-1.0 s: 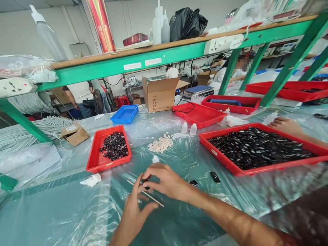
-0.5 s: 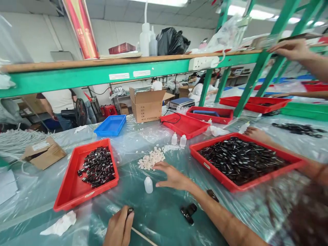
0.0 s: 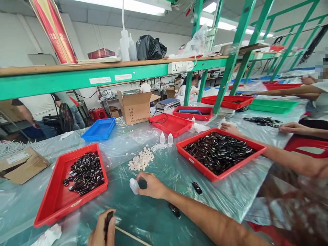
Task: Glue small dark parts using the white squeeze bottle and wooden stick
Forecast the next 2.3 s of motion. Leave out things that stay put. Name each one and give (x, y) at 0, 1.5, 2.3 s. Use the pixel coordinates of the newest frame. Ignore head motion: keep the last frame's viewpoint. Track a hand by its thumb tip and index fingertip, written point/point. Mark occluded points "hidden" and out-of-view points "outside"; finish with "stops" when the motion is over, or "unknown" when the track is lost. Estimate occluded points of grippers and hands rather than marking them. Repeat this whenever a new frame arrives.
white squeeze bottle: (135, 186) (130, 212) (131, 213)
small dark plastic part: (108, 222) (119, 218) (120, 219)
left hand: (112, 225)/(116, 211) (117, 221)/(122, 214) (117, 221)/(123, 214)
right hand: (133, 186)/(136, 183) (136, 217)/(127, 205) (137, 217)/(130, 211)

